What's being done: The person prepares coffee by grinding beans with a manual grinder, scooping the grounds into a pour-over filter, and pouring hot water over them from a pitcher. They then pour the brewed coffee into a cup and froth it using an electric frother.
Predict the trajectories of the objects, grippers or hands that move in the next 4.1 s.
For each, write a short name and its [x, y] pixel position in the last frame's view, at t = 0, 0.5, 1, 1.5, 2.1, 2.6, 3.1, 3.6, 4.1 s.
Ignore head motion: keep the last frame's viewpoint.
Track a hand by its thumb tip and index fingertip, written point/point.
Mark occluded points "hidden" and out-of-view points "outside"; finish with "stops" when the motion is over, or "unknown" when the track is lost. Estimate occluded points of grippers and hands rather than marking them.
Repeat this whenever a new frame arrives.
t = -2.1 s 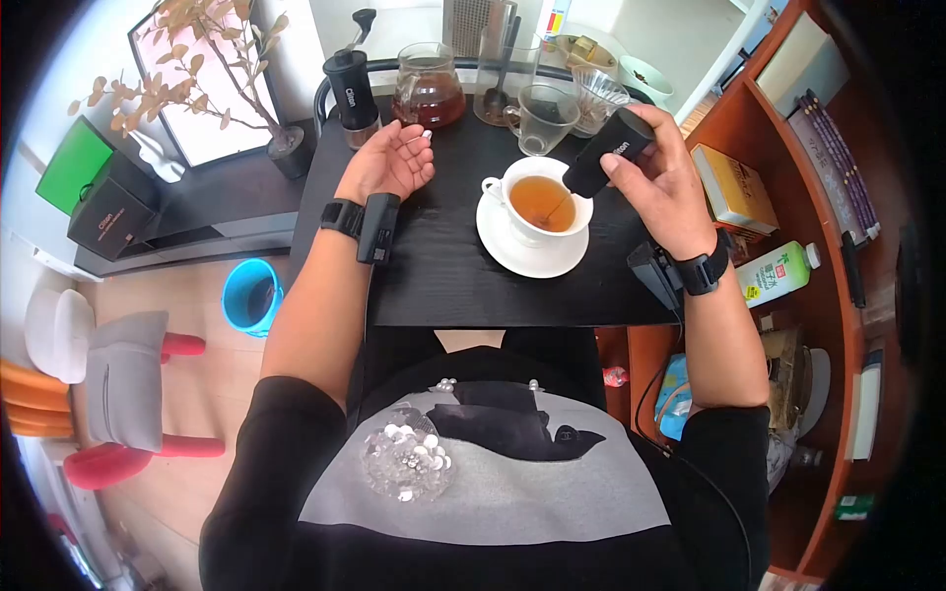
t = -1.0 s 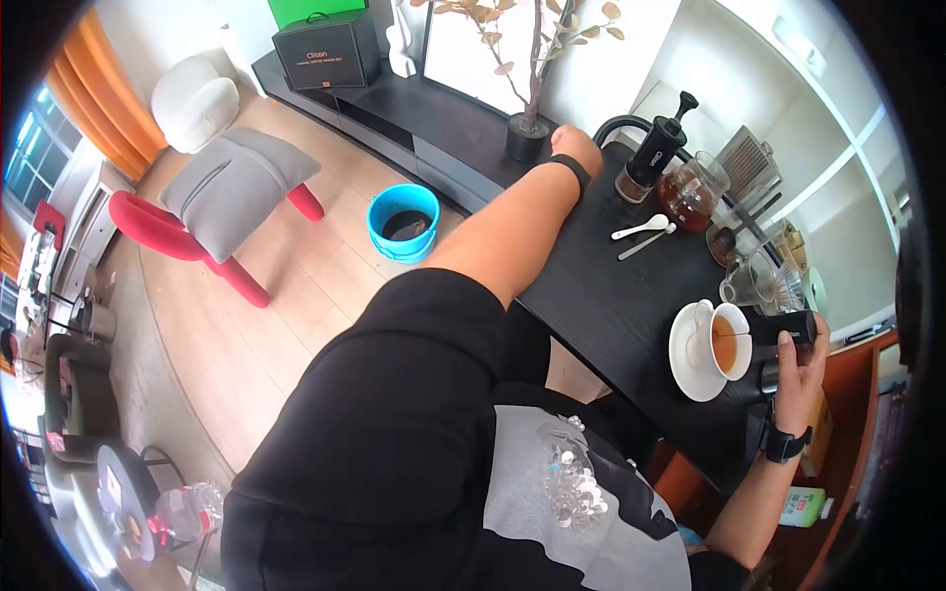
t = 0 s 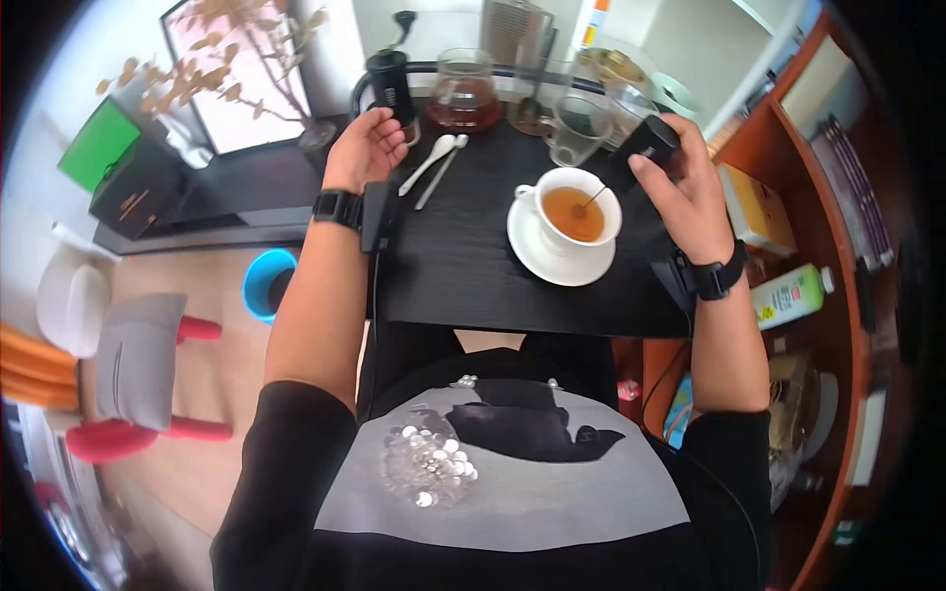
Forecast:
black handheld electric frother: [639, 155] [660, 151] [654, 163] [652, 172] [634, 158] [638, 155] [652, 153] [651, 155] [643, 163]
left hand: [378, 110]/[390, 113] [379, 126]/[395, 129] [385, 130]/[399, 132] stops
right hand: [637, 162]/[651, 124] [656, 153]/[676, 115] [652, 163]/[667, 126] [653, 174]/[672, 130] [635, 169]/[653, 130] [636, 165]/[656, 128] [648, 161]/[669, 124] [648, 164]/[671, 128] [641, 169]/[663, 137]

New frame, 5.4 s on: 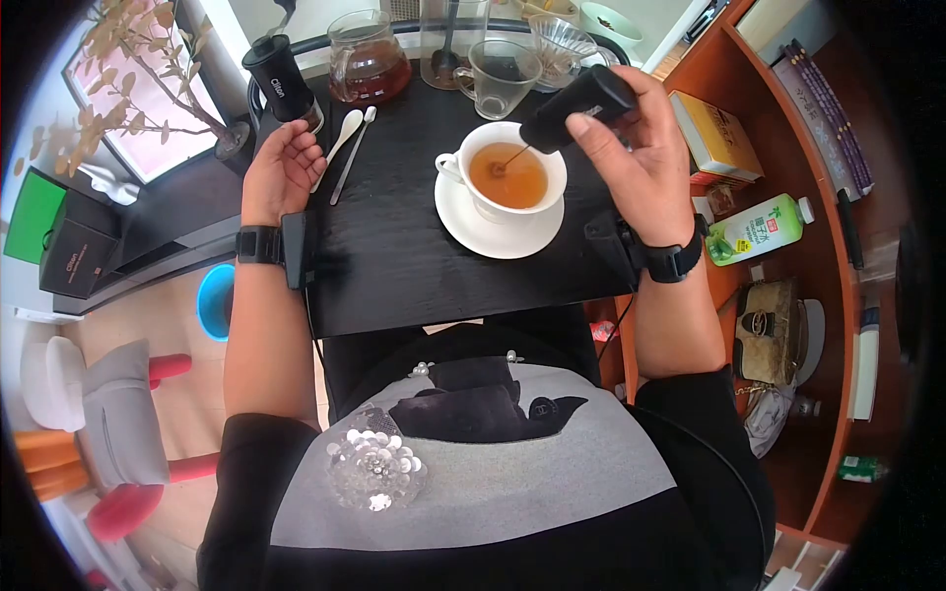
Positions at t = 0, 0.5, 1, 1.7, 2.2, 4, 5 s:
black handheld electric frother: [575, 111] [592, 97] [586, 102] [610, 121] [601, 127] [642, 128] [608, 104]
right hand: [578, 124]/[600, 79] [599, 115]/[623, 65] [591, 122]/[613, 70] [606, 124]/[629, 80] [598, 133]/[617, 86] [652, 125]/[679, 86] [619, 109]/[650, 68]

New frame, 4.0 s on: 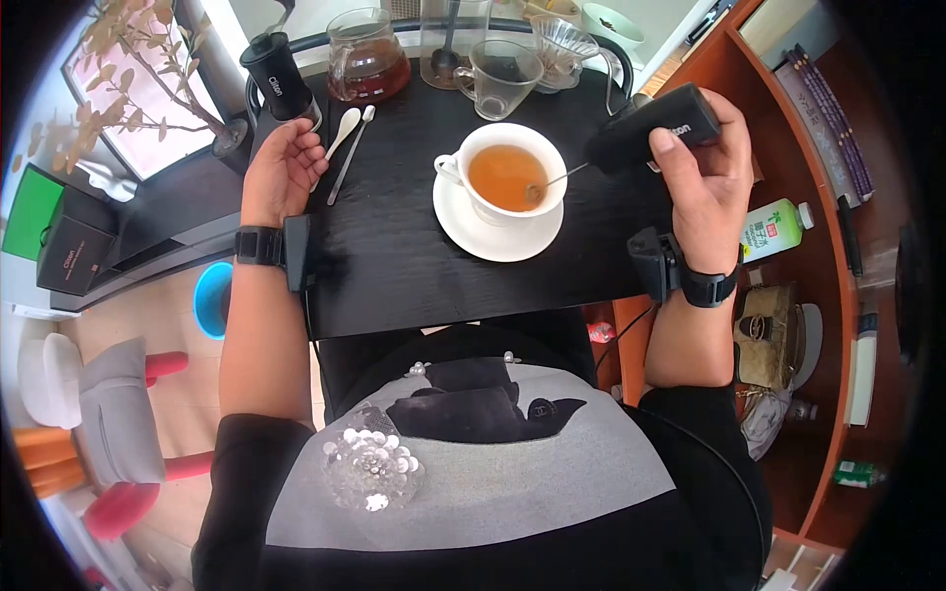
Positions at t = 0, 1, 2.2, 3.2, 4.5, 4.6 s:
black handheld electric frother: [645, 133] [610, 109] [592, 113] [611, 115] [613, 137] [598, 132]
right hand: [655, 131]/[683, 92] [622, 113]/[654, 73] [597, 125]/[626, 85] [630, 119]/[656, 76] [620, 136]/[648, 93] [609, 135]/[636, 83]

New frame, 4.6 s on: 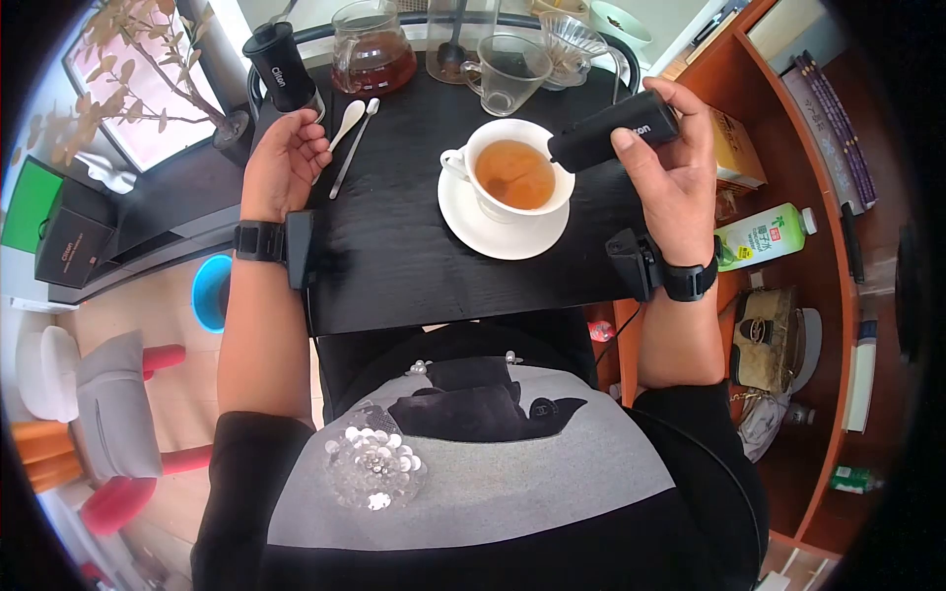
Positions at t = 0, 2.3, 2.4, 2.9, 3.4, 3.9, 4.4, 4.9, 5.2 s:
black handheld electric frother: [609, 131] [617, 209] [617, 206] [617, 158] [612, 157] [650, 136] [541, 148] [482, 46] [436, 57]
right hand: [620, 134]/[648, 83] [623, 234]/[626, 215] [622, 232]/[626, 214] [619, 181]/[625, 169] [612, 178]/[621, 167] [640, 161]/[642, 145] [531, 207]/[523, 156] [586, 219]/[574, 158] [644, 219]/[632, 196]

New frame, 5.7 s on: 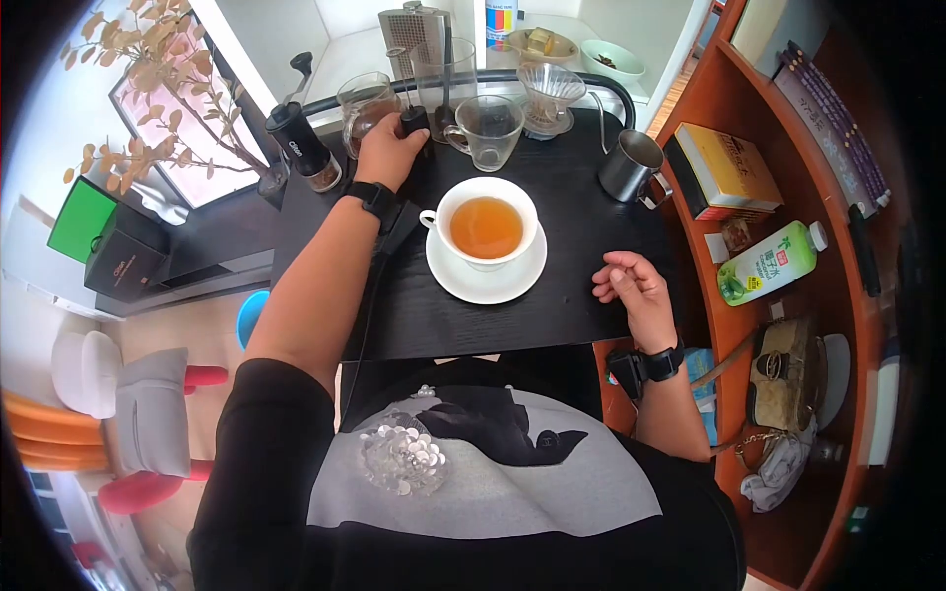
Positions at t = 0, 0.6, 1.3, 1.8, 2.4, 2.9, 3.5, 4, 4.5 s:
black handheld electric frother: [415, 127] [450, 93] stops
white ceramic cup: [486, 226] [486, 226] [496, 227] [490, 226] [496, 175] [573, 140] [593, 138] [598, 135] [602, 134]
steel gooseneck pitcher: [630, 165] [630, 165] [615, 191] [601, 195] stops
left hand: [425, 133]/[411, 130] [409, 193]/[415, 181] [431, 219]/[434, 228] [429, 222]/[432, 232] [418, 177]/[430, 193] [501, 113]/[499, 129] [548, 105]/[537, 117] [557, 105]/[536, 116] [579, 106]/[557, 102]
right hand: [614, 271]/[605, 256] [674, 219]/[686, 197] [628, 227]/[622, 234] [638, 249]/[634, 234] [644, 253]/[636, 241] [645, 254]/[638, 243] unknown

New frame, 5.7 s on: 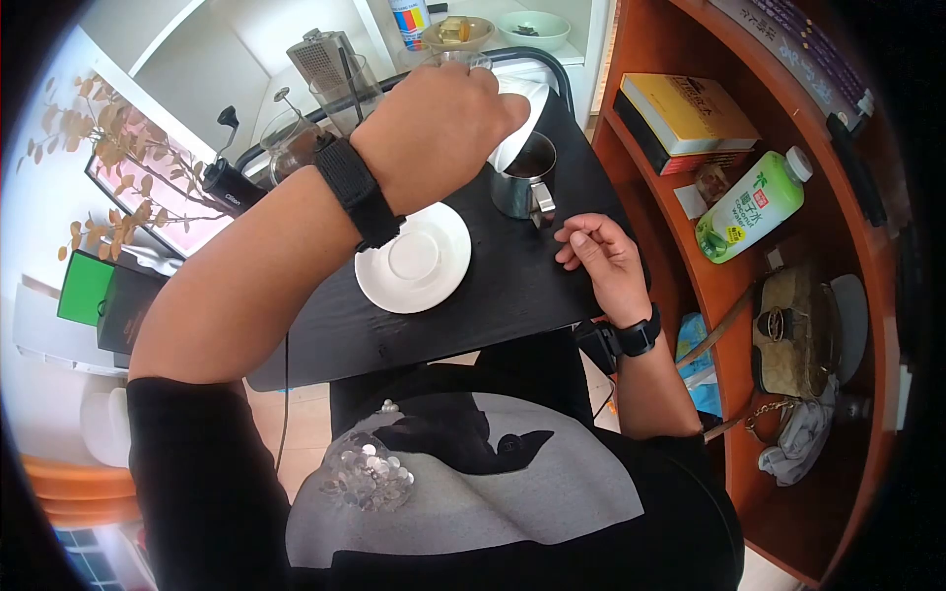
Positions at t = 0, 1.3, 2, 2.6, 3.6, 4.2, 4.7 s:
white ceramic cup: [516, 121] [388, 239] [412, 204] [417, 198] stops
white saucer: [412, 259] [412, 259] [426, 234] [426, 224] stops
black manual coffee grinder: [232, 185] [232, 185] [232, 185] [232, 185] [237, 281] [276, 298] [269, 296]
left hand: [478, 118]/[490, 110] [343, 261]/[354, 269] [382, 240]/[382, 235] [256, 202]/[230, 202] [260, 287]/[257, 257] [304, 326]/[303, 281] [313, 324]/[312, 284]

